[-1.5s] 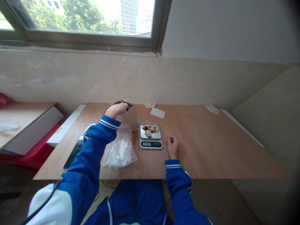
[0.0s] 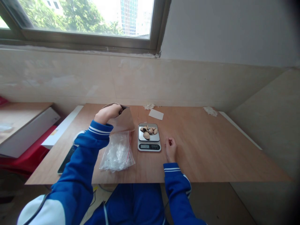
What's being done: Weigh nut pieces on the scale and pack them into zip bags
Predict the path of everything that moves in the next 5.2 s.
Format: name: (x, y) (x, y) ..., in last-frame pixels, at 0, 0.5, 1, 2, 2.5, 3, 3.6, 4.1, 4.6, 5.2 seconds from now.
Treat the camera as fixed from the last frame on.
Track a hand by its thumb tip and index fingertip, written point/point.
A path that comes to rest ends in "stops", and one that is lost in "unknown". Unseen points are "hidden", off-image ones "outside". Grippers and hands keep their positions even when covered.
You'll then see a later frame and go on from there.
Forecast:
round dark-skinned nut piece: hidden (123, 98) (163, 141) (153, 136) (153, 136) (153, 136) (153, 136) hidden hidden hidden
long brown nut piece: hidden hidden hidden hidden hidden hidden (136, 116) (151, 134) (158, 121) (170, 127)
right hand: (167, 137)/(167, 141) (168, 137)/(167, 142) (159, 140)/(159, 140) (171, 141)/(170, 146) (168, 141)/(168, 146) (169, 141)/(170, 146) (166, 141)/(165, 145) (153, 136)/(153, 134) (158, 121)/(157, 122) (169, 127)/(170, 130)

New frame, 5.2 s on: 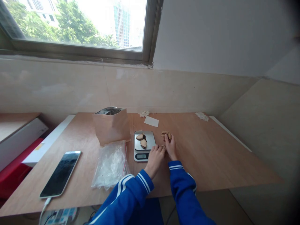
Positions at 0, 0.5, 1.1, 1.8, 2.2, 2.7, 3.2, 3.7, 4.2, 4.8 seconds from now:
pale oval nut piece: (143, 143) (143, 143) (143, 143) (143, 143) (143, 143) (143, 143) (143, 143) (161, 146) (177, 148) (180, 151)
long brown nut piece: (166, 134) (151, 138) stops
bunch of small nut slices: hidden hidden hidden (173, 149) (171, 144) stops
left hand: (163, 153)/(165, 150) (158, 157)/(160, 157) (123, 162)/(126, 154) (124, 167)/(128, 159) stops
right hand: (165, 135)/(166, 137) (150, 138)/(152, 135) (169, 152)/(169, 146) (174, 153)/(176, 147) (172, 148)/(176, 143) (174, 153)/(177, 149) (150, 144)/(150, 145) unknown

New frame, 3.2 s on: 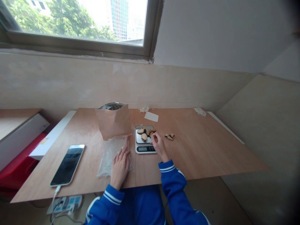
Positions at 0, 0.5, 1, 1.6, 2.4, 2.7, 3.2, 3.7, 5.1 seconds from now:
round dark-skinned nut piece: hidden hidden hidden hidden hidden (164, 148) (165, 143) (156, 138) (169, 144)
pale oval nut piece: (144, 137) (160, 139) (176, 141) (178, 144) (182, 147) stops
bunch of small nut slices: (170, 136) (170, 136) (170, 136) (169, 136) (143, 136) stops

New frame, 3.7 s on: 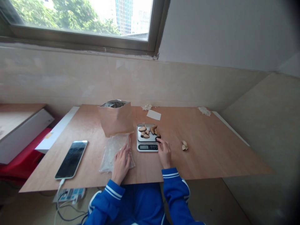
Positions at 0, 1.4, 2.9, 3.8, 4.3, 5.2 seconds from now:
round dark-skinned nut piece: (158, 137) (173, 143) stops
broad flat nut slice: hidden hidden (153, 143) (152, 136) stops
right hand: (159, 144)/(156, 140) (172, 147)/(169, 144) (155, 150)/(156, 143) (160, 144)/(158, 139) (168, 151)/(168, 142) (168, 148)/(168, 153)

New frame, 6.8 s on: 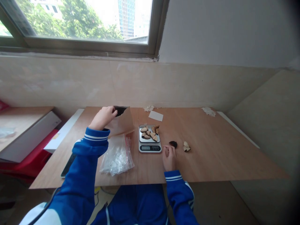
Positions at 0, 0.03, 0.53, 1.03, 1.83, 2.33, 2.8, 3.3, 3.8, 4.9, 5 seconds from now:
broad flat nut slice: (154, 136) (154, 136) (153, 136) (152, 135) (171, 145) (169, 147) (162, 130) (140, 124) hidden (158, 135) (154, 136)
irregular tan nut slices: hidden hidden hidden (121, 121) (146, 138) (145, 147) (137, 153) (131, 159) (129, 159) (130, 161) (130, 161)
right hand: (164, 147)/(162, 146) (162, 146)/(159, 144) (151, 139)/(148, 131) (151, 138)/(150, 132) (171, 147)/(171, 144) (170, 149)/(170, 145) (161, 133)/(163, 130) (141, 125)/(140, 123) unknown

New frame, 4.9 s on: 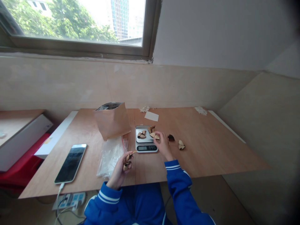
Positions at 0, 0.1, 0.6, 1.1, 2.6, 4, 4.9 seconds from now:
irregular tan nut slices: (127, 162) (127, 162) (130, 161) (129, 163) (134, 155) (138, 139) (136, 140)
right hand: (156, 138)/(155, 134) (153, 139)/(152, 134) (165, 149)/(164, 144) (172, 143)/(173, 138) (138, 154)/(140, 147) (138, 156)/(138, 150) (157, 139)/(154, 142)

